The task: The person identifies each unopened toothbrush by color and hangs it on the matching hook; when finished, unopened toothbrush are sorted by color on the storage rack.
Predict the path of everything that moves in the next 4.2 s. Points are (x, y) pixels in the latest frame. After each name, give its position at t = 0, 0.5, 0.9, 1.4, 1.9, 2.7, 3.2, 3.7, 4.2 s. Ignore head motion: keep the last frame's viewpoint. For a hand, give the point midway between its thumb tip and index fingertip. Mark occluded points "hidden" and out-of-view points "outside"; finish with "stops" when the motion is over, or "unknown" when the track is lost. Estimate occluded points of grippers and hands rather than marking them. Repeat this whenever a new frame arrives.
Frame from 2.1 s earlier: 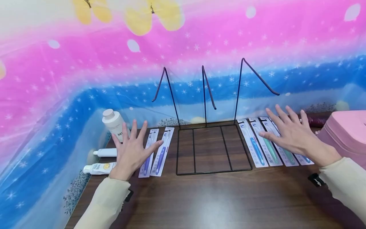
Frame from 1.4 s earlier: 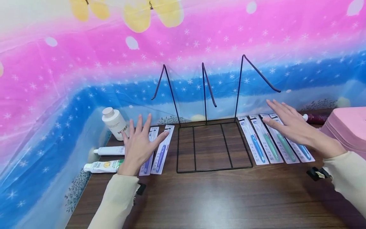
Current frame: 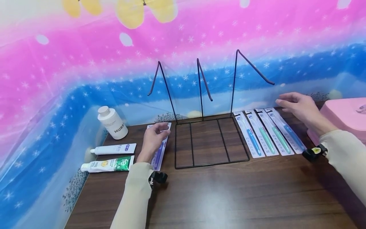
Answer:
blue toothbrush in packaging: (287, 131) (287, 131) (287, 131) (285, 131) (285, 131) (288, 124) (284, 113) hidden (277, 108)
left hand: (166, 127) (170, 131) (172, 133) stops
right hand: (270, 99) (271, 103) (271, 107) (271, 114) (270, 116) (274, 109) (276, 96) (276, 91) (280, 92)

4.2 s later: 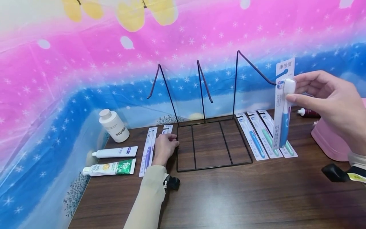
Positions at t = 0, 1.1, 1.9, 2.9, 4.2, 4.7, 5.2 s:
blue toothbrush in packaging: (284, 106) (269, 115) (251, 98) (244, 87) (241, 83) stops
right hand: (283, 93) (266, 101) (250, 85) (242, 76) (256, 86) (267, 104) (265, 113)

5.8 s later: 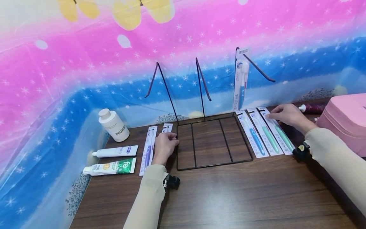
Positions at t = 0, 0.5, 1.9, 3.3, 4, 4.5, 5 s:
green toothbrush in packaging: (277, 130) (279, 130) (260, 142) (272, 131) (292, 106) (281, 115) (243, 130)
right hand: (261, 116) (262, 114) (255, 117) (260, 108) (293, 84) (283, 93) (239, 111)

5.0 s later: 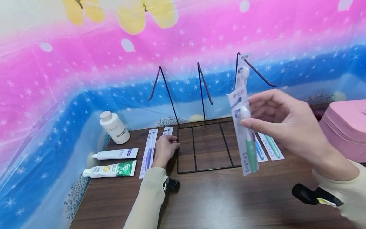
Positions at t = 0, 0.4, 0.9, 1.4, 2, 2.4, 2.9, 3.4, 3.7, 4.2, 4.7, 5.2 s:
green toothbrush in packaging: (245, 132) (227, 132) (220, 129) (215, 124) (207, 108) (205, 100) (205, 97) (202, 95) stops
right hand: (241, 114) (222, 115) (214, 114) (208, 108) (202, 92) (200, 86) (200, 83) (202, 85) (214, 90) (247, 100) (258, 103) (254, 110)

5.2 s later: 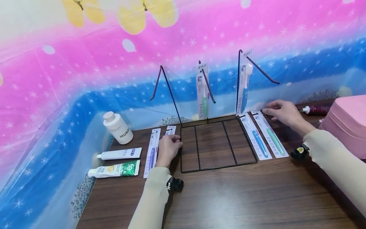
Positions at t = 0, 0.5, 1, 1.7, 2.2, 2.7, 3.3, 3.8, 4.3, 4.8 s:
green toothbrush in packaging: (270, 134) (269, 134) (271, 133) (281, 128) (283, 122) (284, 118) (261, 124) (226, 128) (221, 129) (214, 121)
right hand: (257, 108) (254, 114) (255, 116) (263, 107) (271, 102) (282, 100) (262, 109) (224, 113) (216, 115) (210, 105)

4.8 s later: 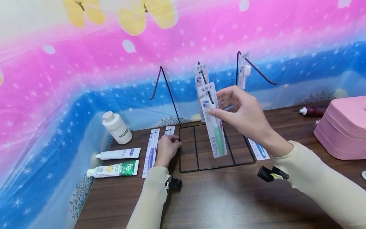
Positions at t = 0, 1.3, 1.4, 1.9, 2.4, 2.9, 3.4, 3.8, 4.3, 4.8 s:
green toothbrush in packaging: (213, 121) (206, 103) (206, 103) (205, 100) stops
blue toothbrush in packaging: (259, 149) (259, 149) (259, 149) (259, 149) (259, 149) (259, 149) (259, 149) (259, 149) (256, 135) (262, 134)
right hand: (209, 105) (202, 89) (202, 89) (208, 92) (233, 108) (248, 113) (245, 116) (242, 118) (241, 119) (246, 115)

